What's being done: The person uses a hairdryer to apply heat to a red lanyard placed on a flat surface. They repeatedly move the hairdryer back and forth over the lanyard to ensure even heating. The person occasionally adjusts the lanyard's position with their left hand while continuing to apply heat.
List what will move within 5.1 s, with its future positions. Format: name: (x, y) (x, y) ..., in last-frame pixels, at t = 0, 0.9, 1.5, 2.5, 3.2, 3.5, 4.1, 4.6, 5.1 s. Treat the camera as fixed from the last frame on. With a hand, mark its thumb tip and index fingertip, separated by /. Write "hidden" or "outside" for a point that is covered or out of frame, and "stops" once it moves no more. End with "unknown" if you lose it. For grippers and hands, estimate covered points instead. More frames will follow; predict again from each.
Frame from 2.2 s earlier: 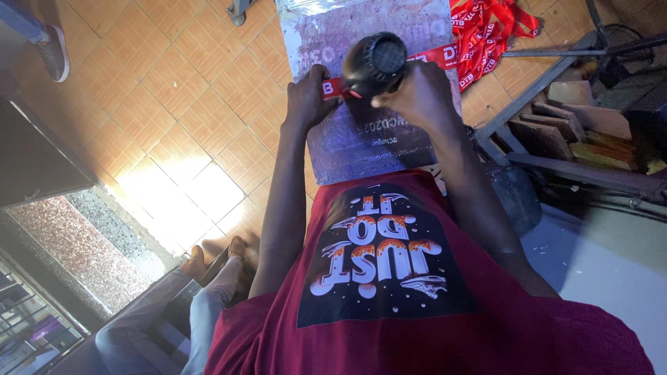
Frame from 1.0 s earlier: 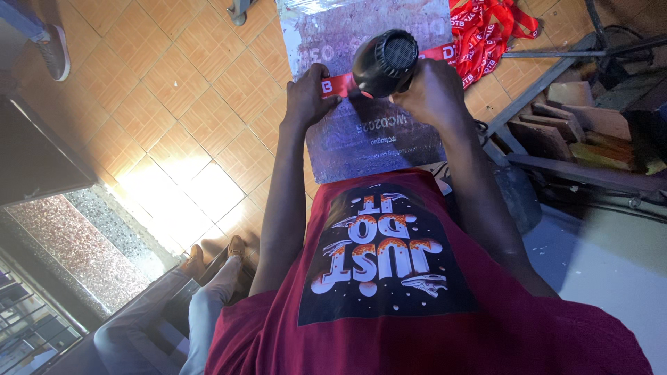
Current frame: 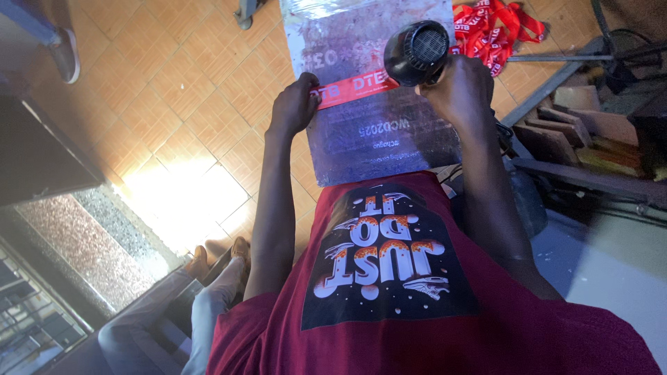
black hairdryer: (417, 54) (412, 62) (375, 69) (388, 64) (423, 57) (421, 55) (405, 61) (403, 65) (406, 73)
red printed lanyard: (367, 84) (367, 84) (343, 90) (351, 89) (374, 84) (371, 84) stops
left hand: (316, 97)/(314, 85) (348, 106)/(333, 76) (348, 104)/(333, 77) (336, 94)/(333, 78) (359, 86)/(352, 78) (319, 97)/(312, 90) (351, 104)/(339, 81) stops
right hand: (416, 89)/(433, 76) (412, 94)/(428, 84) (381, 98)/(398, 92) (392, 94)/(403, 87) (415, 94)/(433, 84) (416, 92)/(434, 78) (407, 91)/(419, 83) (402, 100)/(418, 89) (407, 104)/(423, 96)

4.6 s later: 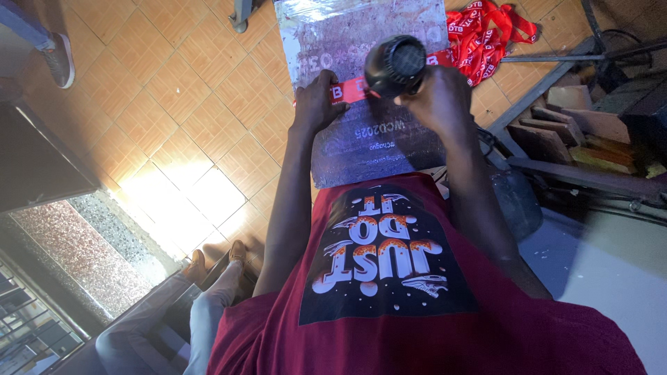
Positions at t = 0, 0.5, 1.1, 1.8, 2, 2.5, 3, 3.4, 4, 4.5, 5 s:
black hairdryer: (396, 67) (400, 74) (394, 66) (417, 60) (421, 57) (400, 62) (412, 56) (405, 66) (392, 73) (409, 65) (378, 65)
red printed lanyard: (357, 90) (361, 87) (356, 89) (368, 84) (371, 84) (359, 87) (361, 86) (362, 86) (355, 88) (363, 85) (339, 90)
left hand: (346, 107)/(334, 84) (345, 106)/(333, 83) (345, 107)/(333, 84) (349, 98)/(338, 84) (359, 88)/(351, 79) (316, 96)/(310, 94) (347, 106)/(329, 84) stops
right hand: (397, 101)/(411, 90) (402, 105)/(417, 97) (395, 98)/(409, 89) (414, 91)/(430, 82) (415, 90)/(435, 84) (396, 97)/(410, 87) (401, 96)/(422, 78) (400, 102)/(419, 91) (398, 104)/(410, 94) (411, 94)/(425, 74) (382, 94)/(395, 87)

